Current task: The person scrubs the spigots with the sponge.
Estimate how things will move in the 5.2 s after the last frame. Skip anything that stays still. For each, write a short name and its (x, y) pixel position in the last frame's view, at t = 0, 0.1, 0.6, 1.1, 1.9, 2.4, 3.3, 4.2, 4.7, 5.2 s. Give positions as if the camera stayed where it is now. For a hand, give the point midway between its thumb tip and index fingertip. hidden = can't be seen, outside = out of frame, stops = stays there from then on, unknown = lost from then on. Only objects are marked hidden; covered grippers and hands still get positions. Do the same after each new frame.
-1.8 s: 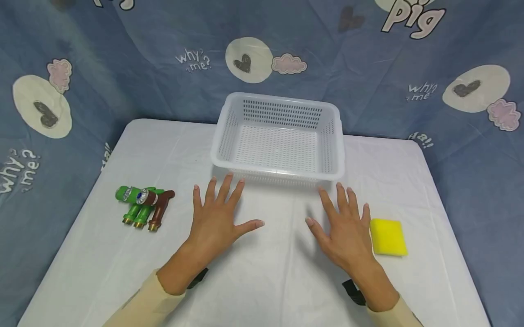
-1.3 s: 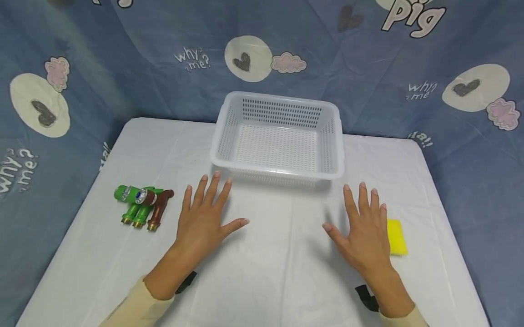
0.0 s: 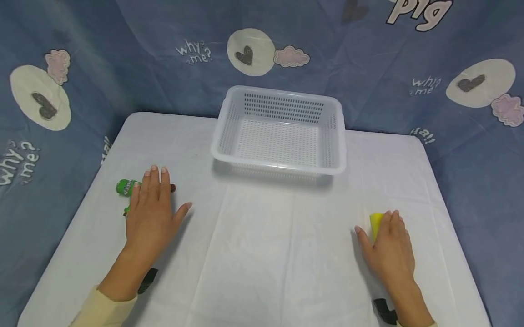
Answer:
brown spigot: (172, 189) (172, 189) (172, 189) (159, 197) (168, 196) (223, 193) (252, 207) (261, 210) (254, 207) (264, 209)
yellow sponge: (377, 224) (377, 224) (377, 224) (377, 225) (371, 220) (330, 208) (270, 214) (284, 209) (275, 211) (291, 202)
left hand: (170, 189) (164, 190) (148, 191) (149, 193) (151, 196) (206, 191) (247, 207) stops
right hand: (366, 220) (365, 221) (375, 223) (376, 225) (364, 220) (318, 208) (262, 223) (275, 215) (268, 220) (284, 208)

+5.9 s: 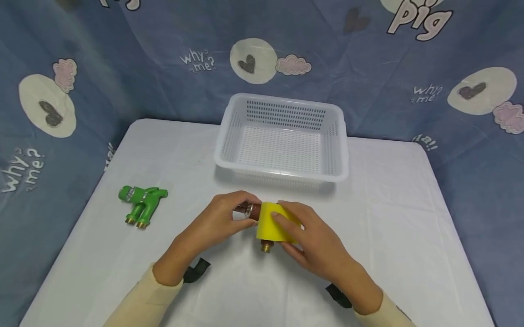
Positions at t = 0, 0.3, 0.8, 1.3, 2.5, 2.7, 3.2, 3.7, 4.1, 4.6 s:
brown spigot: (256, 213) (264, 214) (260, 211) (261, 210) (269, 213) (272, 212) (260, 209) (273, 212) (263, 209) (272, 211)
yellow sponge: (276, 223) (286, 214) (282, 216) (282, 214) (292, 207) (300, 202) (281, 215) (298, 200) (286, 212) (296, 203)
right hand: (269, 229) (278, 219) (276, 222) (274, 221) (283, 214) (291, 209) (274, 222) (290, 207) (279, 219) (288, 211)

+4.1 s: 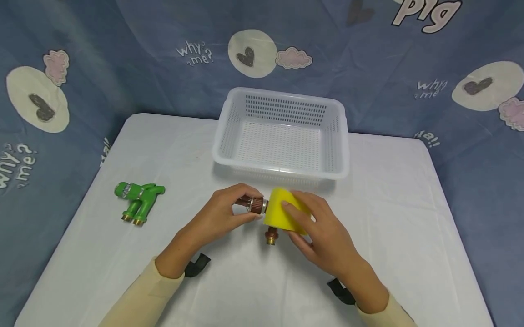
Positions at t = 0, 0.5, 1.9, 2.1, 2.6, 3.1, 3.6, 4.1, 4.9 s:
brown spigot: (262, 207) (271, 210) (269, 206) (270, 210) (270, 208) (274, 210) (274, 211) (271, 202) (269, 199)
yellow sponge: (285, 211) (296, 202) (291, 211) (295, 210) (299, 206) (305, 204) (304, 207) (302, 211) (298, 212)
left hand: (253, 209) (253, 208) (252, 208) (251, 210) (249, 208) (253, 210) (254, 211) (250, 203) (248, 199)
right hand: (278, 218) (288, 209) (285, 217) (285, 218) (292, 214) (299, 210) (296, 213) (295, 217) (290, 216)

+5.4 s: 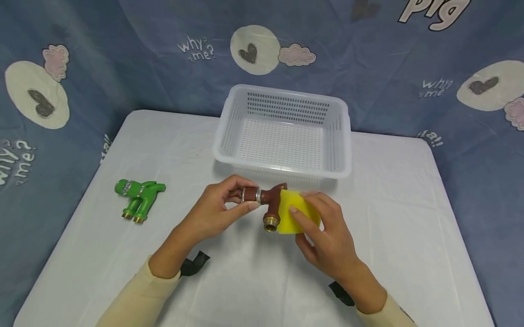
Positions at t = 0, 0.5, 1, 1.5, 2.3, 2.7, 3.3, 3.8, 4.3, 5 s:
yellow sponge: (297, 213) (306, 202) (296, 207) (294, 211) (293, 212) (286, 214) (289, 213) (287, 218) (297, 210) (292, 209)
right hand: (287, 217) (299, 209) (289, 212) (287, 217) (285, 217) (277, 219) (280, 219) (278, 224) (288, 215) (283, 215)

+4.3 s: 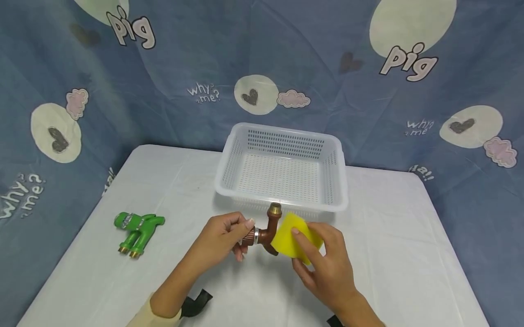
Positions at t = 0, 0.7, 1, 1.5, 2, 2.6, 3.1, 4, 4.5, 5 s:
yellow sponge: (296, 238) (291, 236) (294, 236) (287, 244) (287, 245) (283, 242) (283, 243) (290, 237) (278, 249) (294, 238)
right hand: (287, 242) (282, 242) (286, 241) (278, 250) (276, 251) (274, 247) (274, 248) (281, 244) (269, 255) (282, 245)

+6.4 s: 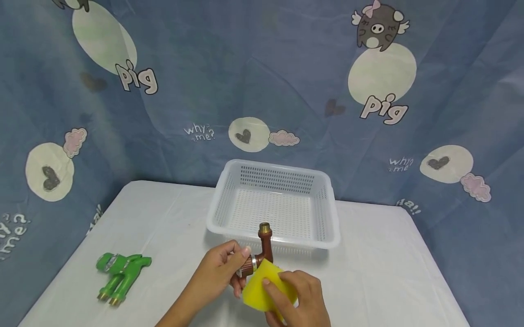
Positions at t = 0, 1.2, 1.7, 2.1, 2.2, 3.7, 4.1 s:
yellow sponge: (268, 287) (273, 280) (292, 258) (294, 258) (299, 257) (294, 269) (305, 268)
right hand: (258, 292) (263, 285) (282, 259) (282, 258) (287, 260) (282, 270) (292, 269)

